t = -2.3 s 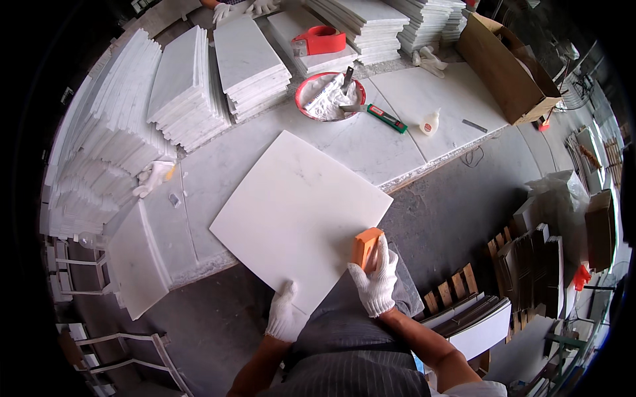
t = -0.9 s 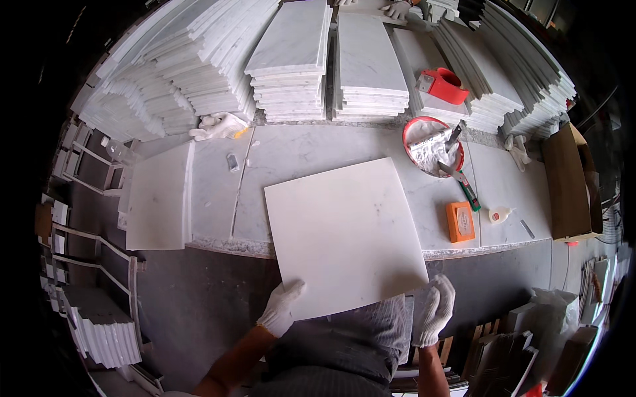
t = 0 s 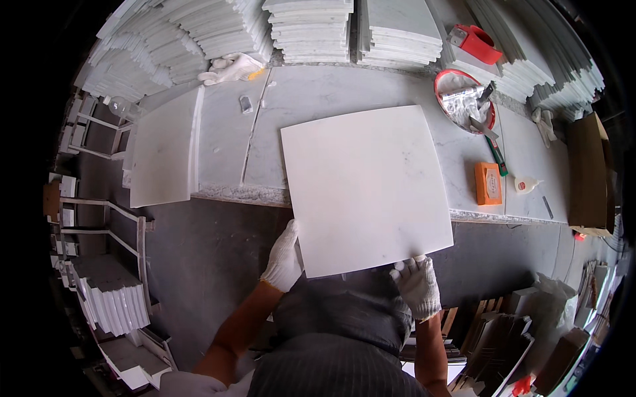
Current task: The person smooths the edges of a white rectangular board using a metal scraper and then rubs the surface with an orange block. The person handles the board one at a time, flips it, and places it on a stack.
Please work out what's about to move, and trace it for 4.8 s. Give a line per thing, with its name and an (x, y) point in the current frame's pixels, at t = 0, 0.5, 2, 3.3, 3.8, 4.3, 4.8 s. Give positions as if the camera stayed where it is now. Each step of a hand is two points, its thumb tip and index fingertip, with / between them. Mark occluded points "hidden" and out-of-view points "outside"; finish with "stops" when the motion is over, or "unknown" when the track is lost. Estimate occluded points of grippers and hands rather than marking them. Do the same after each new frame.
white square marble tile: (366, 189) (368, 189) (365, 188) (358, 195) (353, 194) (353, 196) (361, 191)
orange block: (488, 184) (488, 184) (488, 184) (488, 184) (488, 184) (488, 184) (478, 162)
left hand: (294, 222)/(310, 219) (288, 223)/(308, 219) (302, 230)/(314, 227) (289, 223)/(294, 226) (285, 220)/(291, 227) (289, 221)/(287, 225) (299, 218)/(294, 220)
right hand: (429, 257)/(415, 250) (424, 263)/(413, 252) (463, 238)/(443, 226) (410, 249)/(408, 242) (407, 248)/(405, 242) (460, 230)/(486, 218) (474, 179)/(492, 155)

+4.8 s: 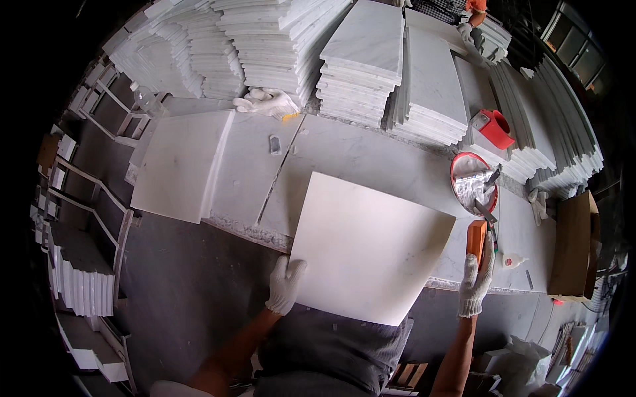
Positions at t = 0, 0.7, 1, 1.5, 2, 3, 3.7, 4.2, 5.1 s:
orange block: (477, 241) (340, 182) (374, 186) (376, 187) (421, 189) (398, 160) stops
right hand: (471, 256)/(490, 236) (351, 208)/(336, 170) (374, 209)/(361, 171) (376, 208)/(362, 173) (419, 207)/(414, 176) (443, 270)/(466, 258) (402, 290)/(401, 282) (401, 297)/(397, 291) (404, 299)/(394, 294)

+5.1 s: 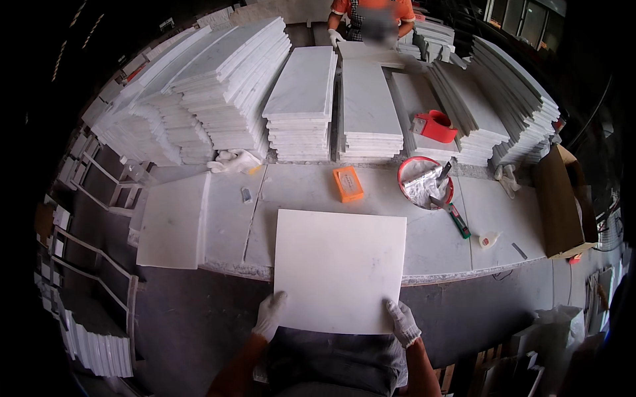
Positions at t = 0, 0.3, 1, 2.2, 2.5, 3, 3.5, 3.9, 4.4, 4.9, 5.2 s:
white square marble tile: (339, 271) (339, 275) (337, 276) (278, 283) (207, 266) (155, 225) (160, 221) (162, 225) (167, 222) stops
left hand: (283, 294)/(286, 298) (280, 294)/(284, 299) (275, 295)/(284, 296) (270, 335)/(270, 323) (208, 310)/(203, 299) (147, 264)/(148, 253) (148, 255)/(154, 254) (155, 261)/(160, 273) (127, 235)/(131, 238) (302, 309)/(299, 283) (243, 276)/(264, 267)
right hand: (390, 303)/(382, 301) (399, 312)/(384, 306) (401, 305)/(386, 300) (351, 328)/(354, 302) (282, 302)/(280, 286) (199, 244)/(200, 239) (187, 240)/(198, 243) (194, 226)/(209, 235) (258, 307)/(258, 316) (282, 306)/(264, 293) (252, 333)/(236, 310)

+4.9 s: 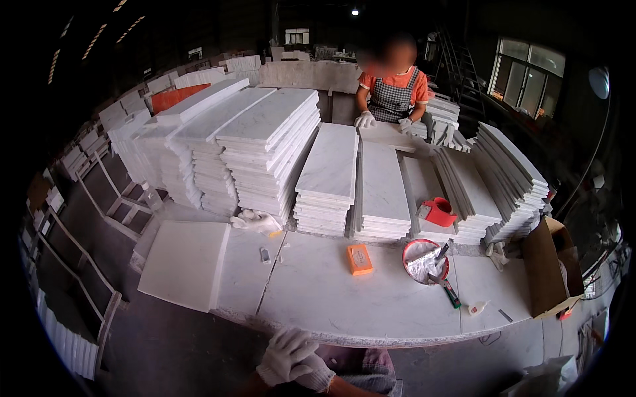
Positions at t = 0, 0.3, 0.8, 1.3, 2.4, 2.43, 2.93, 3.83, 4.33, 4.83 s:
orange block: (359, 259) (359, 259) (359, 259) (359, 259) (359, 259) (359, 259) (359, 259) (350, 269) (438, 324) (449, 331)
left hand: (314, 360)/(314, 339) (258, 327)/(277, 322) (290, 348)/(299, 341) (311, 381)/(316, 369) (345, 369)/(350, 356) (347, 370)/(351, 357) (357, 389)/(360, 375) (349, 383)/(351, 372) (348, 353)/(347, 340) outside/(362, 391)
right hand: (291, 357)/(274, 344) (268, 376)/(256, 355) (388, 328)/(399, 312) (314, 338)/(314, 319) (424, 175)/(439, 152) (432, 165)/(446, 143) (352, 278)/(359, 252) (351, 286)/(355, 271) (432, 340)/(443, 325) (440, 346)/(453, 335)

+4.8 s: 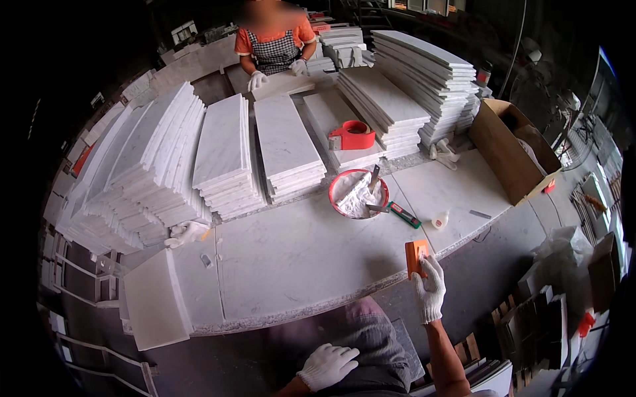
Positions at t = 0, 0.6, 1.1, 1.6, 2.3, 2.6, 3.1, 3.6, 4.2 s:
orange block: (417, 258) (414, 237) (411, 232) stops
left hand: (356, 364)/(356, 352) (362, 358)/(358, 351) (368, 349)/(363, 338) (342, 302)/(338, 286) (365, 343)/(366, 335) (346, 348)/(347, 341) (195, 318)/(182, 309) (234, 319)/(221, 303) (190, 319)/(176, 308)
right hand: (415, 277)/(424, 261) (413, 257)/(417, 240) (408, 253)/(420, 237) (381, 269)/(382, 259) (373, 297)/(370, 287) (363, 306)/(361, 295) (341, 320)/(337, 312) (318, 333)/(311, 324) (301, 333)/(296, 324)

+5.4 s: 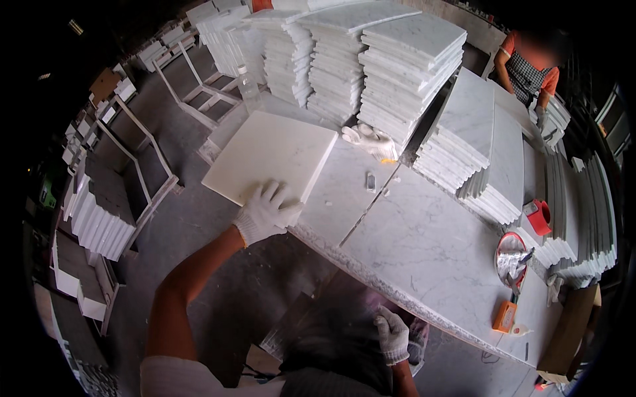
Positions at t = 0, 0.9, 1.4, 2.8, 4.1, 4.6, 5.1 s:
white square marble tile: (270, 164) (270, 164) (270, 160) (263, 140) (266, 165) (270, 161) (270, 161)
left hand: (285, 229)/(298, 200) (289, 223)/(298, 199) (290, 222)/(293, 203) (273, 168)/(283, 160) (285, 217)/(285, 207) (294, 234)/(297, 199) (296, 234)/(301, 212)
right hand: (379, 319)/(380, 309) (380, 322)/(380, 312) (382, 324)/(383, 315) (381, 325)/(381, 316) (373, 323)/(373, 314) (370, 320)/(372, 310) (366, 320)/(367, 310)

